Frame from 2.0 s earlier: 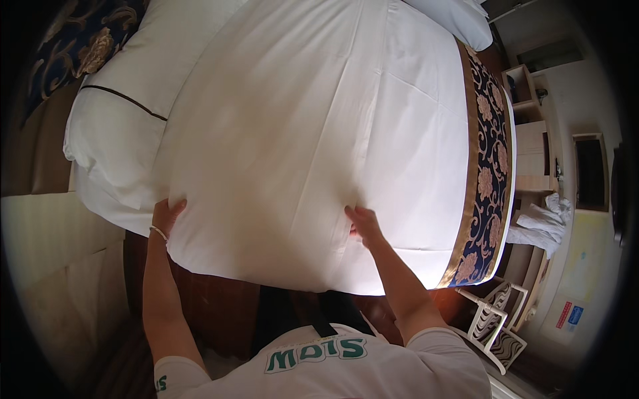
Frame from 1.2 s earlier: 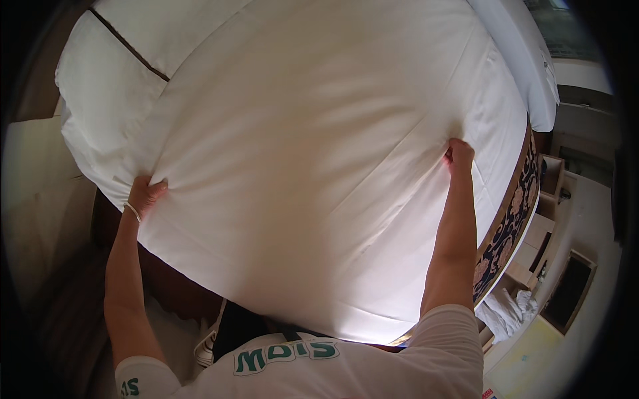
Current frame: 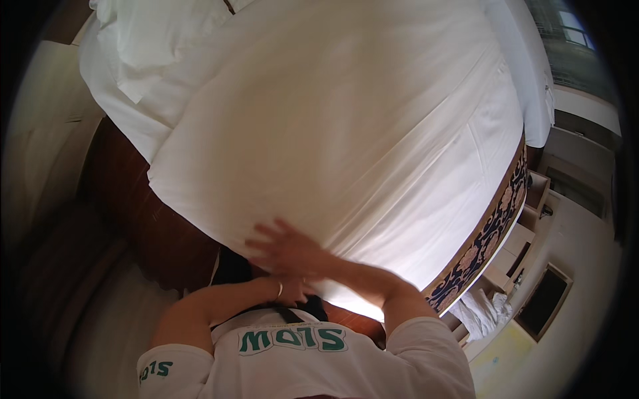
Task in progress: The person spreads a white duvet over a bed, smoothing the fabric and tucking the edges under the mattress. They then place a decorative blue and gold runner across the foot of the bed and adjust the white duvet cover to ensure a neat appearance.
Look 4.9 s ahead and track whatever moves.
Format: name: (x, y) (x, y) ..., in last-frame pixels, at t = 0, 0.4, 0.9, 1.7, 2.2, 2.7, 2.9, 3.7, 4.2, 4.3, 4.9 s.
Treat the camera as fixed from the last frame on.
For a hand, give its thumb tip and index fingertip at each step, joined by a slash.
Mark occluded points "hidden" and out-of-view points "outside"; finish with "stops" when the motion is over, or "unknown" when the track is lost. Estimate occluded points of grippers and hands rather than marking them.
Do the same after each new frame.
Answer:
white duvet: (369, 135) (362, 149) (365, 157) (442, 143) stops
blue and gold bed runner: (491, 231) (491, 231) (491, 231) (491, 231) (491, 231) (466, 267) (465, 255) (446, 195) stops
left hand: (300, 311)/(306, 304) (162, 142)/(148, 132) (156, 151)/(156, 152) (266, 296)/(268, 287) (337, 313)/(334, 308) (392, 321)/(391, 316) (390, 317)/(387, 311) (427, 321)/(424, 323) (449, 309)/(446, 306) (446, 317)/(443, 313) (412, 327)/(412, 326)
right hand: (276, 274)/(254, 259) (279, 210)/(275, 183) (295, 196)/(308, 168) (312, 325)/(311, 315) (315, 354)/(312, 351) (357, 363)/(357, 360) (370, 361)/(370, 358) (433, 330)/(431, 332) (462, 301)/(460, 299) (456, 301)/(455, 298) (463, 295)/(461, 291)

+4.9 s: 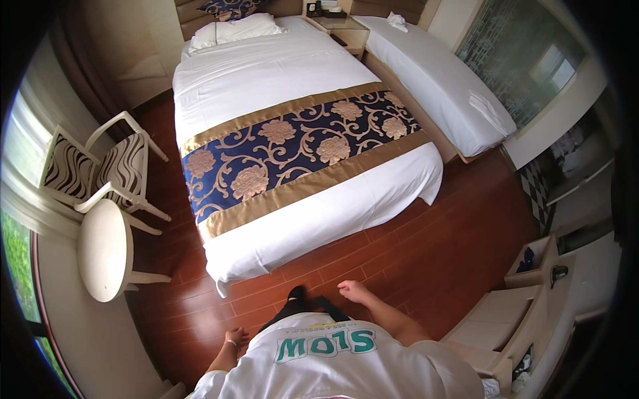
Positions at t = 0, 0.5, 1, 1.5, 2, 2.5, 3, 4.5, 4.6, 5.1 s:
white duvet: (275, 88) (275, 88) (275, 88) (275, 88) (275, 88) (275, 88) (275, 88) (307, 71) (309, 73) (312, 76)
left hand: (240, 326)/(244, 329) (305, 242)/(305, 243) (393, 217)/(389, 216) (429, 196)/(425, 196) (439, 164)/(436, 165) (402, 93)/(398, 93) (351, 62)/(345, 66) (341, 55)/(340, 57) stops
right hand: (342, 290)/(340, 284) (403, 294)/(401, 293) (457, 248)/(454, 245) (484, 213)/(481, 212) (472, 137)/(470, 136) (444, 108)/(442, 109) (401, 64)/(398, 65) (316, 24)/(312, 27) (314, 27)/(311, 31) (320, 34)/(319, 35)

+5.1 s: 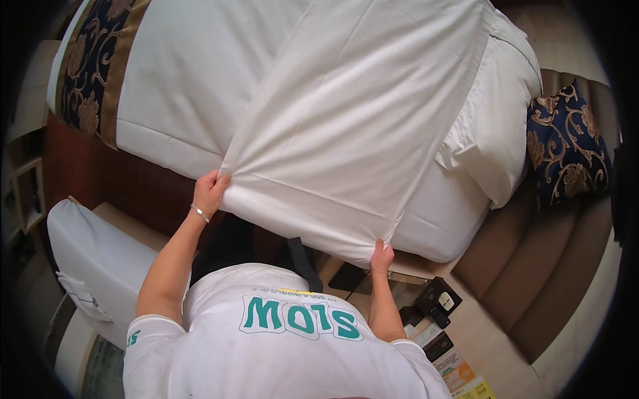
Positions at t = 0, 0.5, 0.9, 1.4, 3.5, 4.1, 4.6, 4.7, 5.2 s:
white duvet: (280, 90) (271, 95) (279, 97) (286, 88) (282, 103) (280, 107) (282, 100) (284, 96) (273, 78)
left hand: (230, 176)/(233, 176) (190, 172)/(195, 176) (183, 184)/(182, 190) (251, 155)/(242, 153) (150, 167)/(150, 172) (227, 174)/(223, 168) (241, 183)/(242, 178) (241, 183)/(241, 180) (223, 194)/(223, 196)
right hand: (379, 240)/(380, 240) (416, 191)/(409, 193) (416, 191)/(411, 196) (402, 191)/(397, 189) (416, 218)/(412, 220) (393, 227)/(387, 229) (405, 201)/(396, 206) (403, 202)/(397, 207) (371, 213)/(387, 195)

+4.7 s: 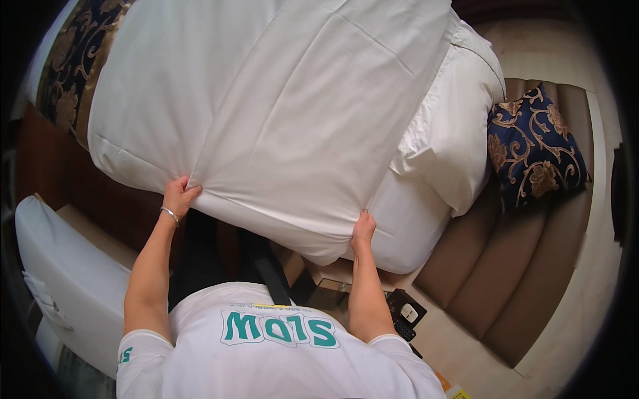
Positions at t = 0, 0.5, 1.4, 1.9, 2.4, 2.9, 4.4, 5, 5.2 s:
white duvet: (245, 105) (240, 87) (284, 51) (246, 24) (135, 14) (131, 12) (166, 15) stops
blue and gold bed runner: (75, 65) (75, 65) (75, 65) (75, 65) (75, 65) (75, 65) (78, 12) outside outside
left hand: (198, 188)/(198, 186) (181, 200)/(181, 203) (80, 157)/(82, 160) (34, 103)/(34, 113) (33, 90)/(40, 92) (34, 87)/(37, 89) unknown
right hand: (362, 208)/(356, 214) (329, 220)/(345, 202) (140, 121)/(141, 94) (134, 140)/(135, 112) (93, 193)/(100, 193) (54, 160)/(60, 158) (86, 137)/(89, 141) (100, 151)/(104, 154) (135, 162)/(140, 164)

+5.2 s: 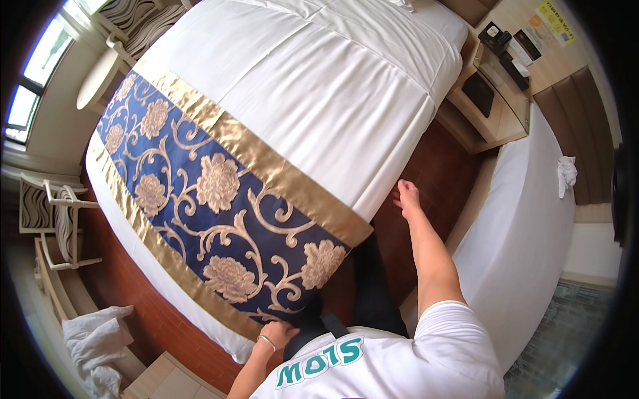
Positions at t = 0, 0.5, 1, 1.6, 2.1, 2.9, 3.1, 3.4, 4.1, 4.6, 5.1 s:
white duvet: (280, 105) (320, 100) (294, 83) (273, 88) stops
left hand: (297, 330)/(291, 326) (358, 185)/(346, 162) (380, 205)/(378, 183) (380, 198)/(379, 177) (328, 339)/(330, 335) (257, 388)/(258, 385) (213, 387)/(214, 384) (165, 346)/(166, 342) (116, 302)/(118, 300) (65, 175)/(67, 173) (73, 160)/(75, 160)
right hand: (399, 179)/(397, 181) (428, 112)/(427, 117) (433, 124)/(434, 128) (433, 158)/(438, 147) (388, 250)/(388, 238) (199, 306)/(188, 297) (221, 285)/(221, 267) (262, 302)/(275, 289) (136, 197)/(147, 182) (107, 181)/(117, 165) (110, 123)/(119, 115)

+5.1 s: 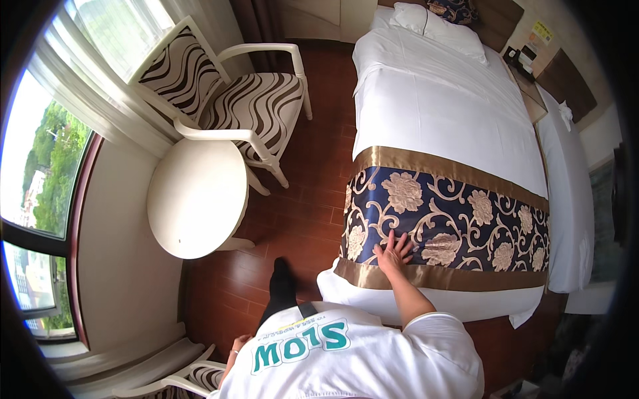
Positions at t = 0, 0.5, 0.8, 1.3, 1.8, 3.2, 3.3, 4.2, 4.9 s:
white duvet: (444, 130) (444, 130) (444, 130) (447, 112) (435, 110) (422, 109) (425, 110) (422, 80) (448, 95)
left hand: (255, 334)/(254, 333) (292, 164)/(295, 160) (313, 128)/(315, 129) (338, 83)/(338, 88) (353, 62)/(357, 71) (338, 48)/(333, 49) (362, 41)/(360, 42) (374, 39)/(374, 35) (377, 74)/(386, 77)
right hand: (377, 250)/(393, 233) (392, 180)/(404, 170) (401, 121)/(410, 114) (361, 83)/(372, 80) (375, 83)/(374, 88) (361, 84)/(358, 93) (362, 85)/(359, 95) (355, 74)/(356, 81) (378, 88)/(387, 89)

